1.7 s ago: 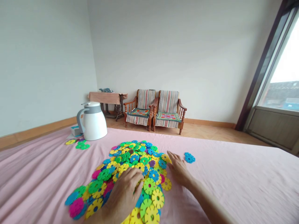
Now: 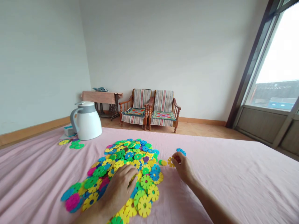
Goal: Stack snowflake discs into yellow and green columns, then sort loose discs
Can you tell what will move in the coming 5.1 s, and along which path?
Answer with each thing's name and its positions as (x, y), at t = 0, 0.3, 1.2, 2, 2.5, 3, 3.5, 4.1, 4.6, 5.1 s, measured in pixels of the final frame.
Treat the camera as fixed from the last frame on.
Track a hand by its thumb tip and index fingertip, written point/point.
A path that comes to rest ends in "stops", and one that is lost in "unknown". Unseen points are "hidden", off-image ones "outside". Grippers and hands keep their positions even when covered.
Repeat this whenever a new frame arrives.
yellow snowflake disc: (171, 162) (187, 165) (207, 164) (210, 172) (210, 172) (210, 172) (210, 172) (210, 172) hidden hidden
yellow snowflake disc: hidden hidden hidden hidden hidden hidden (163, 184) (166, 182) (209, 170) (209, 170)
left hand: (137, 176)/(140, 178) (137, 177)/(141, 172) (134, 173)/(136, 168) (154, 178)/(155, 177) (153, 166)/(154, 169) (162, 176)/(167, 174) (154, 165)/(156, 159) (160, 172)/(161, 176) (162, 178)/(163, 176) (161, 176)/(162, 180)
right hand: (172, 158)/(173, 160) (188, 162)/(187, 164) (210, 161)/(207, 161) (195, 178)/(191, 181) (199, 185)/(194, 189) (199, 184)/(194, 188) (198, 184)/(193, 187) (174, 181)/(172, 180) (215, 163)/(213, 163) (215, 165)/(211, 165)

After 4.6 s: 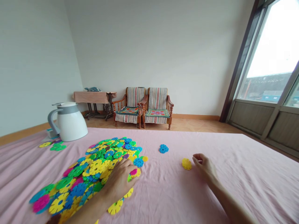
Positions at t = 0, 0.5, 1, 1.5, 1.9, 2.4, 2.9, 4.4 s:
yellow snowflake disc: hidden hidden (142, 174) (175, 164) (188, 165) stops
green snowflake disc: hidden hidden hidden hidden (118, 156) (147, 173) (187, 196) (202, 203)
left hand: (138, 175)/(139, 173) (136, 174)/(137, 177) (138, 169)/(139, 175) (135, 169)/(135, 174) (119, 157)/(122, 151) (116, 151)/(117, 152) (186, 187)/(195, 195) (113, 168)/(116, 163)
right hand: (193, 157)/(192, 158) (193, 159)/(191, 159) (167, 175)/(163, 174) (178, 163)/(177, 165) (191, 159)/(189, 159) (202, 157)/(199, 155) (211, 159)/(208, 155) (194, 162)/(191, 161)

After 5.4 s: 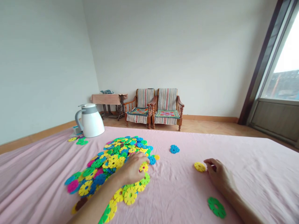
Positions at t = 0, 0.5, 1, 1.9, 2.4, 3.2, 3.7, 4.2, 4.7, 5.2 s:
green snowflake disc: hidden hidden hidden (146, 166) (204, 204) stops
green snowflake disc: hidden hidden hidden hidden hidden (147, 165) (155, 162) (196, 199) stops
green snowflake disc: hidden hidden hidden hidden hidden hidden hidden hidden (144, 167) (183, 197)
left hand: (141, 170)/(150, 164) (130, 143)/(135, 139) unknown

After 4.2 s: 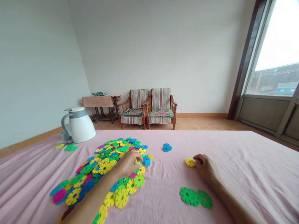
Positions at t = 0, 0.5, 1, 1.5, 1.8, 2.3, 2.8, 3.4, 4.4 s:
green snowflake disc: hidden (137, 169) (175, 195) stops
lime green snowflake disc: hidden hidden hidden (128, 168) (129, 169) (139, 180) (140, 182) (142, 139) (147, 140)
left hand: (140, 166)/(143, 164) (136, 170)/(141, 167) (155, 167)/(155, 166) (126, 176)/(133, 163) (129, 176)/(133, 168) (135, 188)/(144, 179) (138, 190)/(143, 181) (143, 142)/(142, 139) (138, 142)/(140, 140)
right hand: (197, 161)/(193, 160) (197, 161)/(193, 161) (197, 161)/(193, 161) (197, 161)/(193, 161) (197, 161)/(193, 161) (197, 161)/(193, 161) (197, 160)/(194, 159) (172, 167)/(169, 172) (177, 163)/(175, 167)

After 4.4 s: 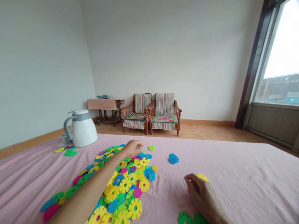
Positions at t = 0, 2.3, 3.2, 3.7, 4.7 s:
lime green snowflake disc: hidden hidden hidden (138, 174) (152, 146)
left hand: (142, 151)/(144, 148) (151, 147)/(150, 145) (140, 163)/(143, 162) (138, 182)/(141, 172) (152, 144)/(151, 142)
right hand: (187, 180)/(184, 184) (184, 184)/(183, 191) stops

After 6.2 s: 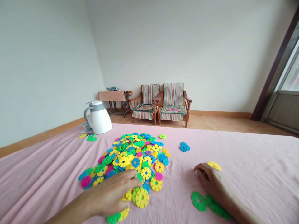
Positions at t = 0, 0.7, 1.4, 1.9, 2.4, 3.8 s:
lime green snowflake disc: (136, 195) (139, 198) (144, 193) (146, 147) (162, 135) (162, 136)
left hand: (126, 204)/(143, 192) (138, 202)/(145, 197) (138, 199)/(148, 195) (143, 151)/(147, 145) (161, 133)/(160, 131) (154, 140)/(153, 138)

